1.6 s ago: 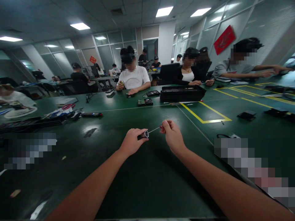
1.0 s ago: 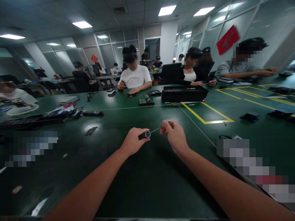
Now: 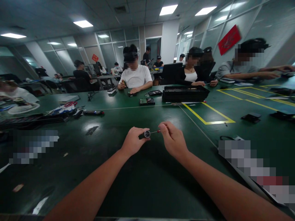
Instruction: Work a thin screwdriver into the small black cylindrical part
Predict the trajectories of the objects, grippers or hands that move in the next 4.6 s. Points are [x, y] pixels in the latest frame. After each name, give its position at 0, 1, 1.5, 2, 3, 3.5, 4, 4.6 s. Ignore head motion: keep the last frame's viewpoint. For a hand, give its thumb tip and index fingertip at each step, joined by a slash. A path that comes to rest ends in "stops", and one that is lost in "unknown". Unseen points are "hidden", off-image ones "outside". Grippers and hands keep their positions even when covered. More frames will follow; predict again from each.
right hand: [162, 126]/[158, 128] [164, 122]/[162, 125] [160, 127]/[159, 128] [162, 124]/[158, 123] [166, 121]/[163, 123] [163, 123]/[160, 125] [160, 126]/[159, 127] [164, 123]/[163, 124]

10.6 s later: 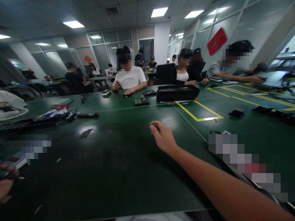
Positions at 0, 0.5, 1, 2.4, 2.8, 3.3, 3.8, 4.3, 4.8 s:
small black cylindrical part: hidden [30, 159] [124, 126] [143, 133] [143, 134] [143, 134] [141, 134] [140, 133] [139, 132]
right hand: [151, 126]/[149, 126] [152, 126]/[149, 124] [153, 125]/[150, 120] [156, 122]/[157, 125] [157, 124]/[156, 126] [157, 122]/[154, 123] [156, 123]/[154, 120] [155, 124]/[153, 119] [155, 123]/[154, 123]

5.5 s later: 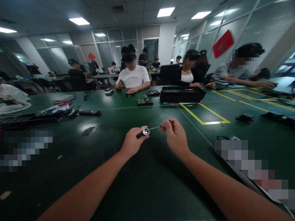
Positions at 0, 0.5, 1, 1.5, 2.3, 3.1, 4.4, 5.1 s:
thin red-handled screwdriver: [158, 127] [157, 128] [155, 131] [154, 132] [154, 132] [158, 129] [159, 124] [158, 125]
small black cylindrical part: [145, 132] [144, 133] [143, 133] [143, 134] [142, 132] [143, 133] [150, 143] [147, 141]
left hand: [147, 136]/[148, 127] [147, 136]/[148, 128] [145, 137]/[147, 128] [146, 137]/[147, 129] [144, 136]/[146, 128] [145, 137]/[147, 129] [156, 146]/[155, 142] [153, 141]/[153, 141]
right hand: [166, 121]/[163, 123] [161, 123]/[161, 126] [159, 126]/[157, 131] [157, 128]/[155, 128] [158, 129]/[155, 127] [167, 120]/[164, 124] [163, 123]/[162, 121] [162, 123]/[161, 122]

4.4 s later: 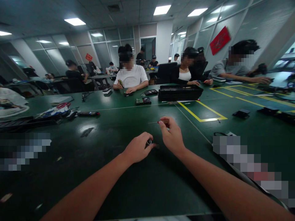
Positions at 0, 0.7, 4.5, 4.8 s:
right hand: [161, 122]/[160, 120] [160, 122]/[159, 121] [157, 124]/[155, 126] [157, 124]/[155, 125]

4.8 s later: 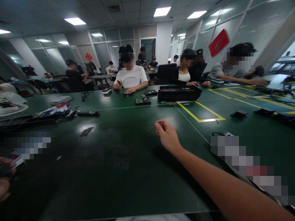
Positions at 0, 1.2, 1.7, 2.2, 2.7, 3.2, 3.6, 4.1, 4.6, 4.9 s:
thin red-handled screwdriver: [154, 127] [153, 127] [153, 128] [153, 127] [162, 120] [158, 127] [155, 127] [156, 129] [155, 130] [156, 127]
small black cylindrical part: hidden hidden hidden [43, 149] [142, 128] [146, 135] stops
right hand: [156, 123]/[155, 125] [156, 123]/[155, 125] [156, 124]/[154, 125] [155, 124]/[154, 125] [167, 116]/[165, 117] [163, 121]/[160, 124] [160, 124]/[159, 119] [160, 123]/[155, 122] [159, 124]/[156, 118] [161, 120]/[160, 122]

